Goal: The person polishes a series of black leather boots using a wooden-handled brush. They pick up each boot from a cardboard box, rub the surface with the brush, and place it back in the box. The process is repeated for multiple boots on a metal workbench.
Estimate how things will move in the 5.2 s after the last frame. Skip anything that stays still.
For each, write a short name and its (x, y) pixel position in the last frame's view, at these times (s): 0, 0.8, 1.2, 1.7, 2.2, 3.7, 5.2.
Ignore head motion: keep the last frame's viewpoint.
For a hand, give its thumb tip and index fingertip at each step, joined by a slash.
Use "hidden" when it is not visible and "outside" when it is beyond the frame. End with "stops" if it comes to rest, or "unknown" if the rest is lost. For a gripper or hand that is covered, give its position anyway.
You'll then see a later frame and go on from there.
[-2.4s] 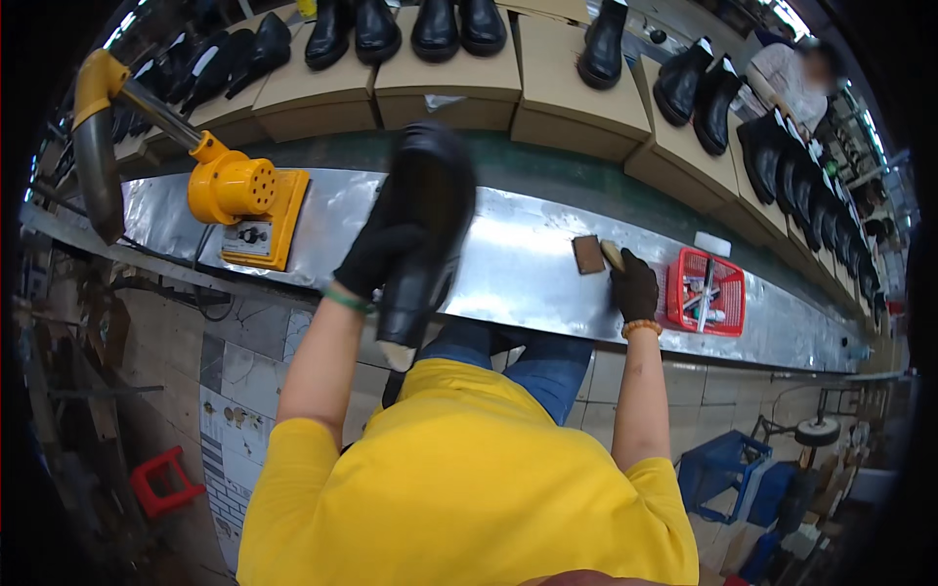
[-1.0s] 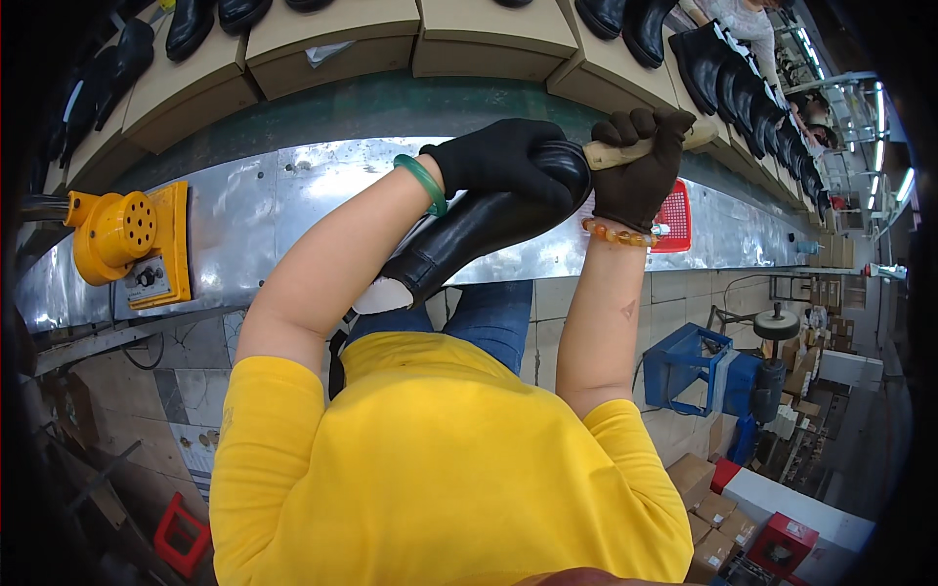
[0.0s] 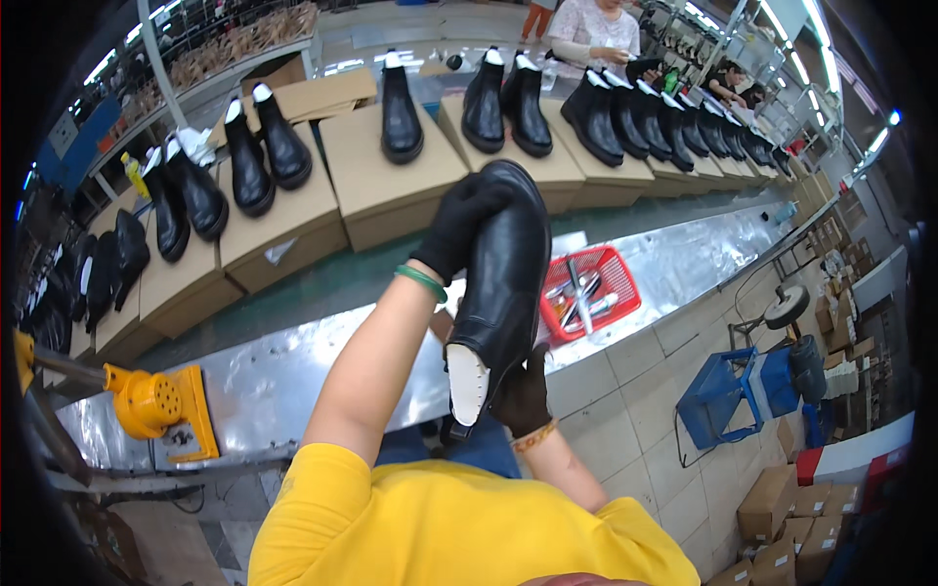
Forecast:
black leather ankle boot: (501, 286) (611, 112) (602, 51) (596, 50) (592, 48) (595, 37) (198, 473)
wooden-handled brush: hidden (476, 336) (476, 336) (476, 336) (476, 336) (476, 336) (456, 312)
left hand: (505, 193)/(507, 184) (459, 226)/(445, 213) (412, 302)/(396, 285) (409, 301)/(397, 285) (405, 300)/(394, 286) (397, 302)/(389, 289) (193, 467)/(172, 457)
right hand: (542, 343)/(499, 324) (628, 142)/(611, 138) (584, 71)/(617, 74) (570, 74)/(601, 72) (562, 76)/(595, 71) (566, 67)/(594, 66) (469, 328)/(460, 300)

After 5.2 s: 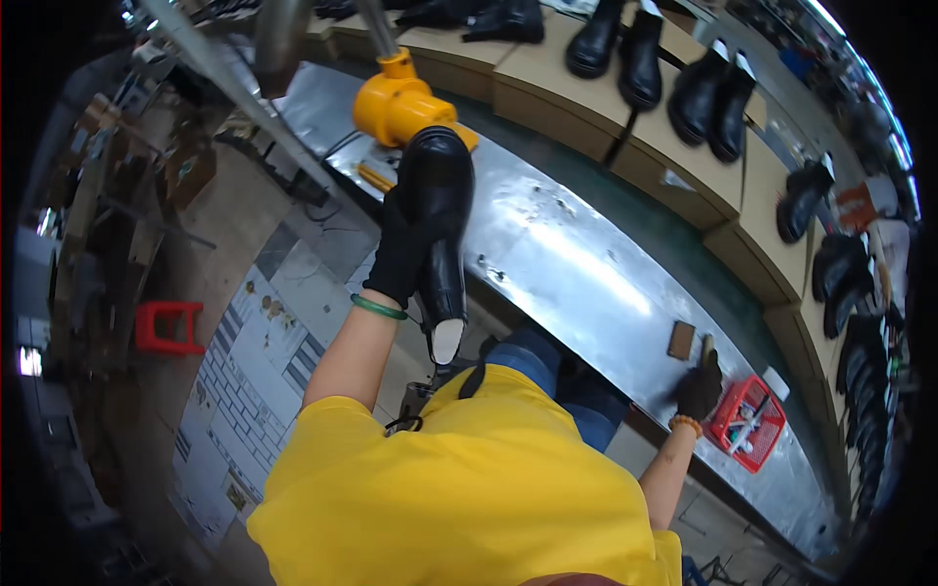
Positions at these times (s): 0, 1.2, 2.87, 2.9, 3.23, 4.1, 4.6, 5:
black leather ankle boot: (437, 227) (328, 179) (627, 294) (629, 298) (640, 296) (644, 311) (651, 312) (653, 315)
wooden-handled brush: (706, 353) (705, 357) (723, 299) (721, 291) (755, 279) (783, 281) (770, 299) (778, 287)
left hand: (450, 222)/(418, 186) (326, 164)/(310, 163) (626, 308)/(654, 246) (636, 308)/(663, 244) (689, 292)/(704, 251) (701, 312)/(718, 283) (706, 318)/(716, 292) (710, 327)/(718, 299)
right hand: (699, 370)/(714, 348) (690, 368)/(715, 355) (761, 301)/(748, 289) (765, 292)/(750, 280) (800, 280)/(779, 269) (779, 249)/(775, 255) (813, 282)/(789, 288) (804, 251)/(784, 268)

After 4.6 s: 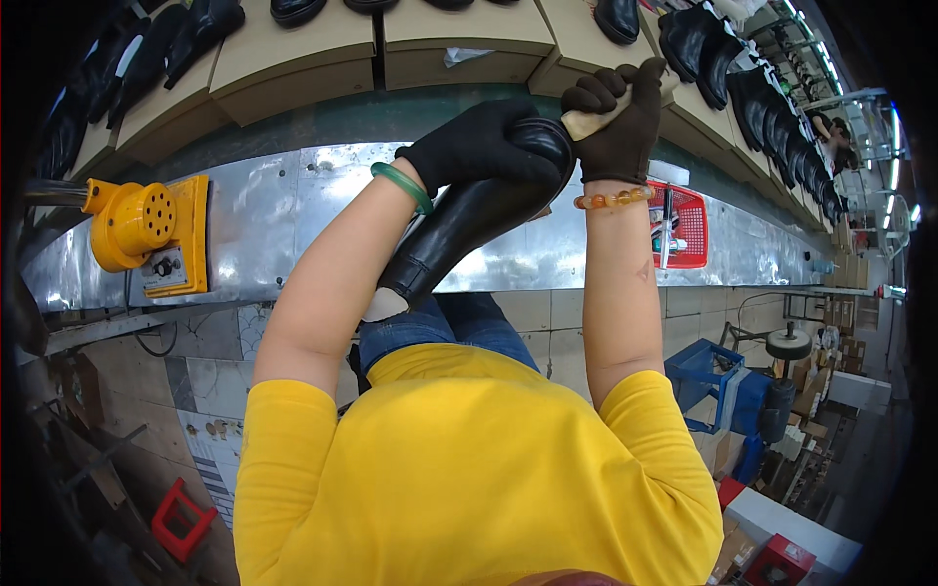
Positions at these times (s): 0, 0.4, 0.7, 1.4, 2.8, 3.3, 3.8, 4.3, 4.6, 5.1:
black leather ankle boot: (478, 209) (484, 211) (484, 219) (494, 224) (507, 240) (506, 255) (463, 227) (445, 220) (426, 233) (396, 224)
wooden-handled brush: (616, 107) (616, 90) (611, 83) (622, 116) (619, 129) (602, 130) (608, 182) (571, 197) stops
left hand: (546, 177)/(543, 137) (557, 184)/(550, 143) (556, 190)/(565, 146) (564, 209)/(566, 161) (583, 226)/(587, 186) (591, 237)/(594, 205) (509, 154)/(485, 118) (474, 141)/(450, 106) (436, 170)/(427, 126) (384, 144)/(372, 117)
right hand: (662, 65)/(633, 85) (629, 35)/(612, 67) (579, 44)/(578, 54) (629, 63)/(621, 83) (601, 89)/(602, 104) (556, 133)/(565, 134) (606, 155)/(596, 160) (564, 207)/(582, 190) stops

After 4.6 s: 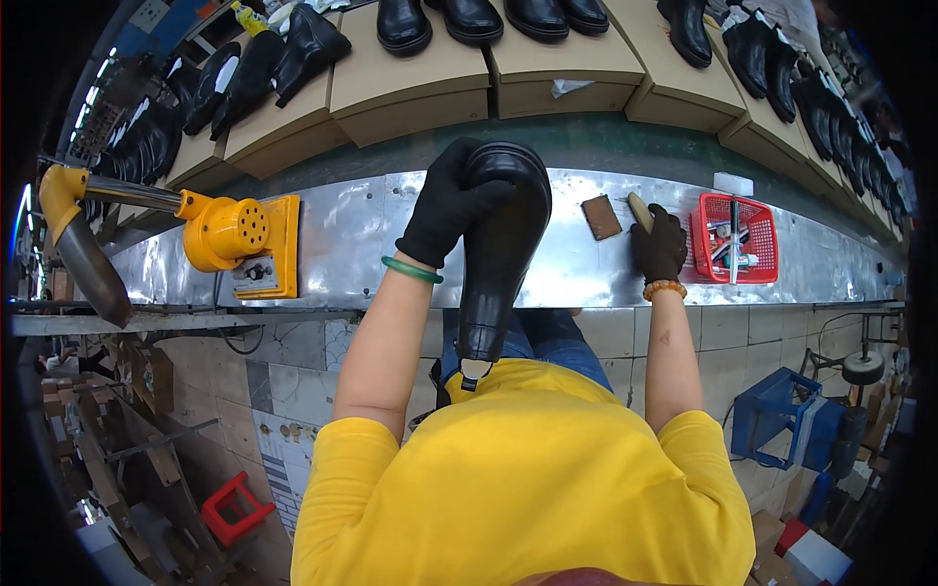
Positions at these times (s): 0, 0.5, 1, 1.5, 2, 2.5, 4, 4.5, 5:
black leather ankle boot: (501, 249) (472, 244) (502, 225) (517, 214) (504, 225) (502, 243) (420, 277) (441, 233) (451, 235)
wooden-handled brush: (643, 215) (641, 215) (614, 123) (623, 111) (610, 108) (569, 92) (532, 266) (563, 225) (554, 183)
left hand: (508, 192)/(497, 152) (459, 169)/(448, 145) (519, 161)/(510, 122) (572, 170)/(560, 138) (569, 180)/(557, 150) (580, 186)/(570, 149) (344, 221)/(371, 207) (411, 287)/(414, 282) (466, 301)/(461, 270)
right hand: (638, 228)/(654, 207) (639, 225)/(652, 212) (636, 85)/(613, 93) (640, 60)/(620, 83) (600, 58)/(596, 81) (526, 64)/(537, 77) (506, 267)/(500, 250) (537, 195)/(530, 209) (512, 155)/(524, 183)

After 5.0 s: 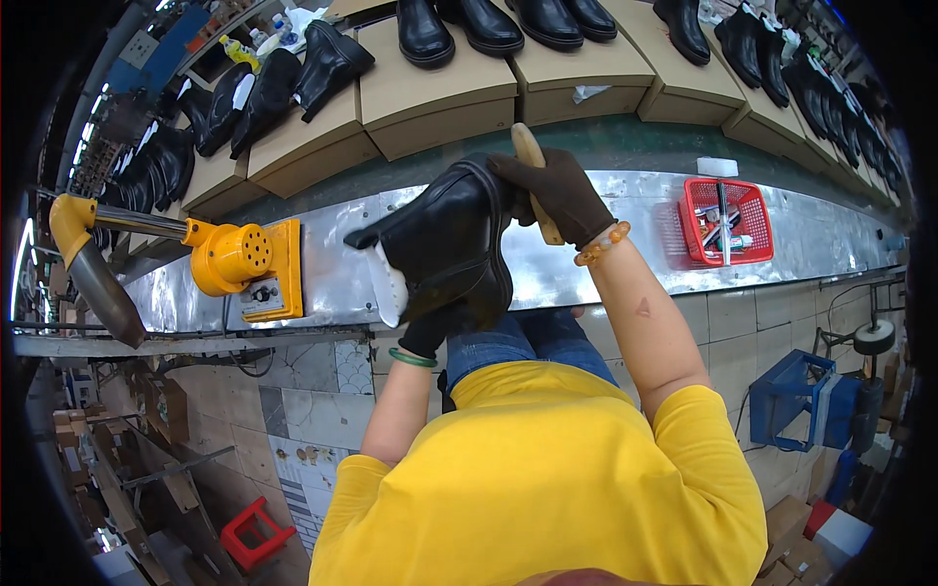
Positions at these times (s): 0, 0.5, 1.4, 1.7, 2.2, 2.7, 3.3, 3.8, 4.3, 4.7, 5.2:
black leather ankle boot: (443, 242) (452, 249) (420, 221) (459, 185) (688, 78) (687, 35) stops
wooden-handled brush: (538, 185) (523, 181) (617, 204) (628, 221) stops
black leather ankle boot: (330, 66) (330, 66) (330, 66) (330, 66) (330, 66) (330, 66) (330, 66) (330, 66) (330, 66) (351, 58) (364, 83)
left hand: (468, 309)/(461, 280) (454, 295)/(425, 267) (434, 229)/(455, 220) (507, 223)/(489, 200) (497, 278)/(478, 242) (497, 280)/(477, 246) (497, 271)/(476, 240) (494, 267)/(474, 240) (347, 123)/(325, 122) (349, 103)/(341, 109) (441, 129)/(432, 122)
right hand: (494, 161)/(509, 186) (480, 162)/(491, 184) (606, 204)/(615, 190) (530, 269)/(535, 218) (721, 137)/(706, 128) (691, 96)/(713, 71) (524, 201)/(522, 186) (510, 220)/(509, 212) (508, 223)/(507, 215) (506, 225)/(506, 217) (515, 165)/(489, 177)

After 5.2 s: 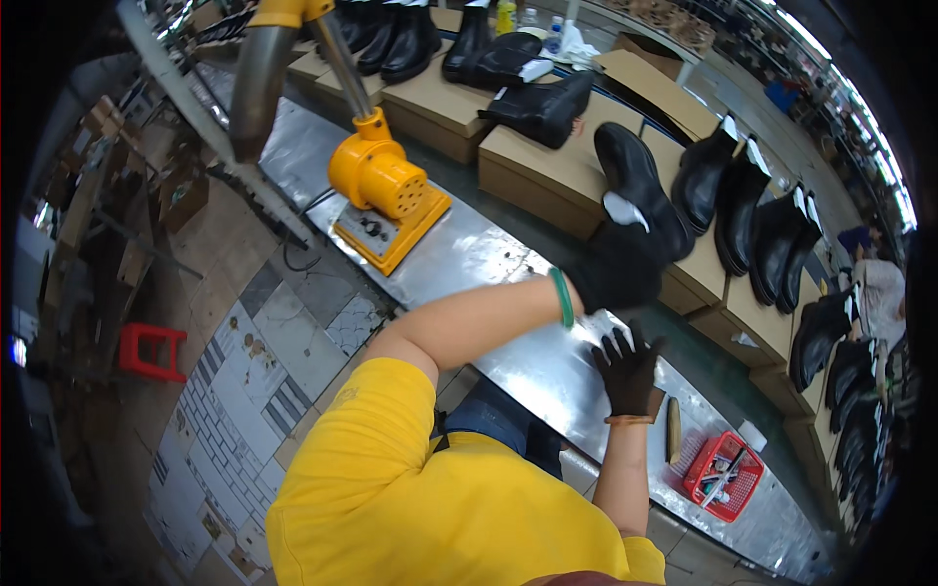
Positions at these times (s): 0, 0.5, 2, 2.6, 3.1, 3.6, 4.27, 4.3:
wooden-handled brush: (673, 429) (673, 429) (673, 429) (673, 429) (672, 417) (672, 405) stops
black leather ankle boot: (642, 190) (625, 298) (486, 314) (352, 296) (264, 247) (268, 239) (278, 242) (277, 243)
left hand: (646, 276)/(645, 263) (600, 361)/(601, 338) (480, 346)/(485, 298) (401, 344)/(392, 315) (301, 269)/(296, 254) (295, 272)/(291, 255) (303, 270)/(295, 253) (305, 273)/(298, 255)
right hand: (654, 338)/(627, 325) (639, 336)/(642, 319) (508, 331)/(524, 299) (408, 340)/(428, 276) (640, 362)/(654, 342) (661, 417)/(685, 402) stops

